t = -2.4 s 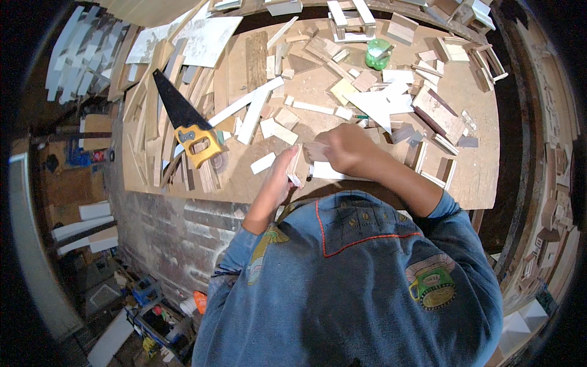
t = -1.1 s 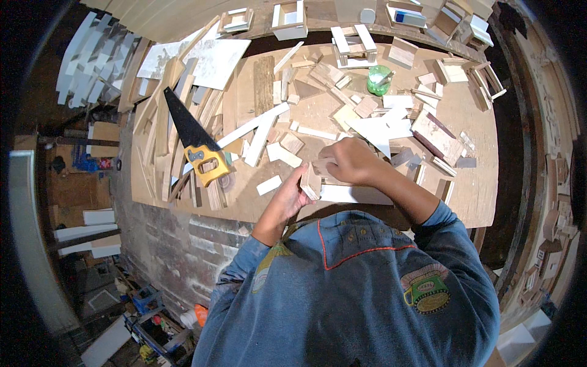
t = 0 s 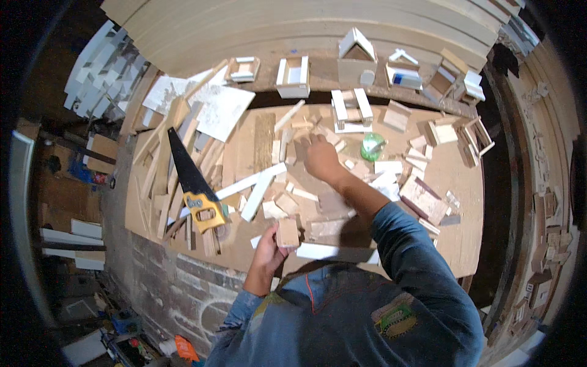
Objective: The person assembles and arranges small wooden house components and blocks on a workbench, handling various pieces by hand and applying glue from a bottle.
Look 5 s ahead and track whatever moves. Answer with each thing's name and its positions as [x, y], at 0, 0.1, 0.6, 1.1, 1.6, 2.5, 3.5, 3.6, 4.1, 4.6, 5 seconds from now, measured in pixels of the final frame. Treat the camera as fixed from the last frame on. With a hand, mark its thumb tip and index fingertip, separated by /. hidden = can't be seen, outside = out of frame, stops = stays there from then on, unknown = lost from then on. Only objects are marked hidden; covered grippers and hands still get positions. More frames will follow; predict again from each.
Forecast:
small wooden block assembly: [288, 232] [286, 234] [292, 233] [279, 241] [265, 239] [294, 232] [280, 235] stops
triangular brown wood panel: [301, 150] [301, 150] [298, 151] [304, 145] [310, 174] [329, 209] [323, 233] [327, 210] hidden hidden hidden
left hand: [275, 222]/[292, 219] [275, 225]/[291, 220] [281, 223]/[295, 221] [268, 233]/[281, 228] [262, 238]/[263, 222] [288, 236]/[294, 213] [267, 225]/[268, 213] [269, 217]/[269, 203] [330, 88]/[315, 70] [341, 70]/[339, 60] [341, 68]/[338, 58]
right hand: [310, 155]/[307, 143] [306, 152]/[305, 142] [304, 161]/[304, 152] [307, 149]/[308, 140] [311, 174]/[318, 164] [335, 212]/[333, 206] [320, 233]/[332, 226] [328, 220]/[335, 211] [382, 76]/[382, 65] [371, 78]/[366, 66] [372, 81]/[367, 65]

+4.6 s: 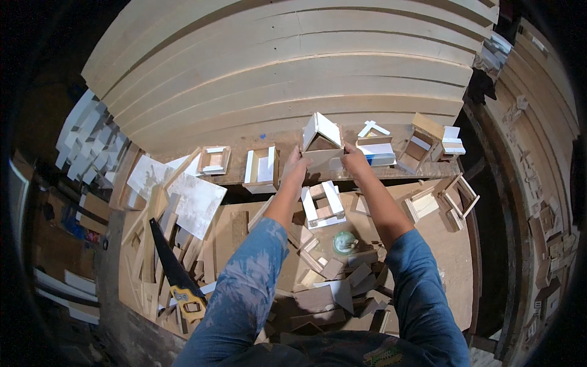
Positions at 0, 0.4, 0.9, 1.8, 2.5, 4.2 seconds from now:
left hand: [309, 160]/[307, 145] [309, 157]/[305, 143] [321, 164]/[302, 154] [295, 147]/[295, 153] [277, 134]/[296, 135] [238, 275]/[238, 264]
right hand: [342, 160]/[336, 145] [343, 163]/[338, 144] [342, 168]/[345, 145] [344, 123]/[340, 127] [342, 148]/[332, 151] [355, 273]/[346, 257]

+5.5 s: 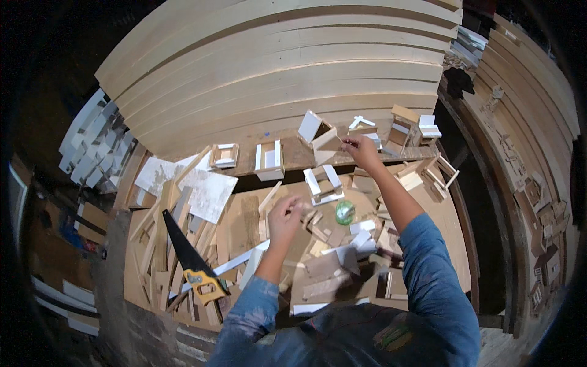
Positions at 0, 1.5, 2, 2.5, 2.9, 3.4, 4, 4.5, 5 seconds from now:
triangular brown wood panel: [341, 144] [320, 133] [320, 134] [322, 135] [322, 135] [319, 135] [327, 138] [314, 235] hidden
left hand: [299, 204]/[299, 198] [297, 174]/[296, 167] [312, 146]/[307, 143] [310, 145]/[305, 142] [310, 146]/[305, 143] [302, 146]/[300, 141] [305, 171]/[304, 165] [300, 231]/[314, 222] [333, 231]/[333, 211]
right hand: [344, 147]/[345, 140] [330, 130]/[329, 124] [332, 132]/[332, 128] [338, 132]/[335, 125] [336, 134]/[335, 127] [333, 134]/[334, 127] [340, 140]/[341, 133] [338, 250]/[335, 240] [355, 209]/[348, 202]

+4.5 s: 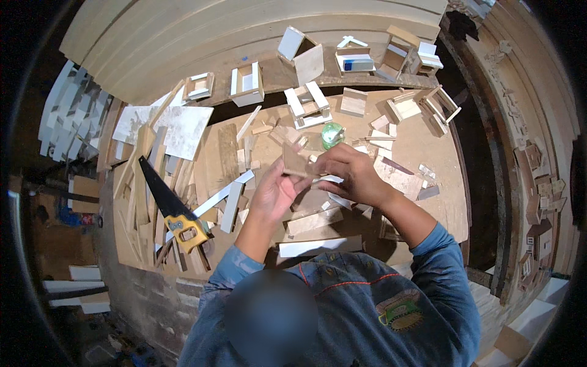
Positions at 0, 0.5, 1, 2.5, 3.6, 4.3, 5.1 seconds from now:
wooden glue applicator stick: hidden hidden [333, 137] [334, 143] [331, 154] [321, 158] [312, 166]
left hand: [279, 159]/[296, 148] [319, 159]/[320, 136] [324, 166]/[324, 140] [285, 148]/[300, 135] [276, 169]/[292, 151] [279, 167]/[288, 150] [280, 166]/[284, 147]
right hand: [325, 181]/[321, 169] [344, 135]/[336, 127] [345, 135]/[340, 136] [359, 144]/[354, 138] [356, 151]/[348, 146] [346, 154]/[339, 150] [336, 187]/[335, 178]

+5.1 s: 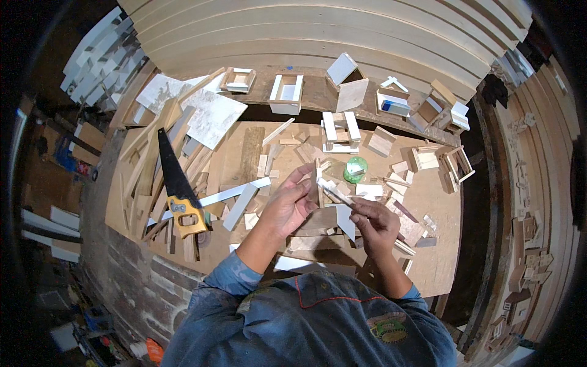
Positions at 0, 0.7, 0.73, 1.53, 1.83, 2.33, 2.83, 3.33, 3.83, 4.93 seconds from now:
triangular brown wood panel: [319, 183] [314, 184] [313, 183] [317, 183] [312, 182] [317, 184] [321, 187] [323, 189] [330, 192] [321, 187]
green plastic glue cup: [355, 170] [355, 170] [355, 170] [361, 172] [363, 172] [366, 172] [366, 172] [370, 170] stops
wooden glue applicator stick: [336, 192] [361, 167] [360, 166] [366, 166] hidden hidden hidden [376, 167] [353, 179] [360, 180]
left hand: [306, 183]/[314, 166] [302, 180]/[308, 169] [302, 181]/[308, 170] [308, 181]/[314, 170] [303, 181]/[310, 168] [307, 181]/[314, 169] [312, 187]/[320, 174] [314, 186]/[323, 176] [318, 188]/[327, 175] [309, 184]/[318, 171]
right hand: [352, 216]/[354, 209] [367, 167]/[369, 166] [365, 168]/[366, 167] [368, 164]/[372, 164] [372, 165]/[375, 164] [374, 166]/[376, 165] [372, 166]/[375, 165] [381, 163]/[383, 163] [379, 180]/[376, 177] [384, 187]/[385, 181]

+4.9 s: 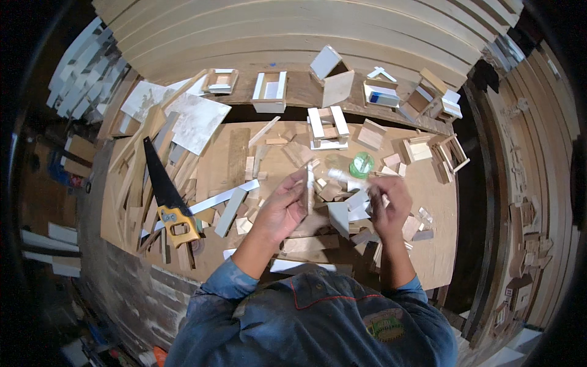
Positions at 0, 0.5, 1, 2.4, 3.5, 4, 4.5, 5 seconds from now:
triangular brown wood panel: [309, 188] [310, 189] [311, 187] [297, 189] [304, 193] [304, 190] stops
wooden glue applicator stick: [349, 179] [361, 160] [366, 161] [334, 184] [322, 183] [327, 184] [333, 181] [336, 178]
left hand: [296, 186]/[305, 171] [300, 188]/[307, 175] [302, 190]/[306, 172] [297, 193]/[278, 154] [304, 193]/[288, 160] [306, 193]/[292, 161] stops
right hand: [375, 184]/[375, 178] [363, 163]/[367, 163] [374, 157]/[376, 156] [354, 197]/[355, 187] [342, 196]/[343, 188] [350, 196]/[352, 188] stops

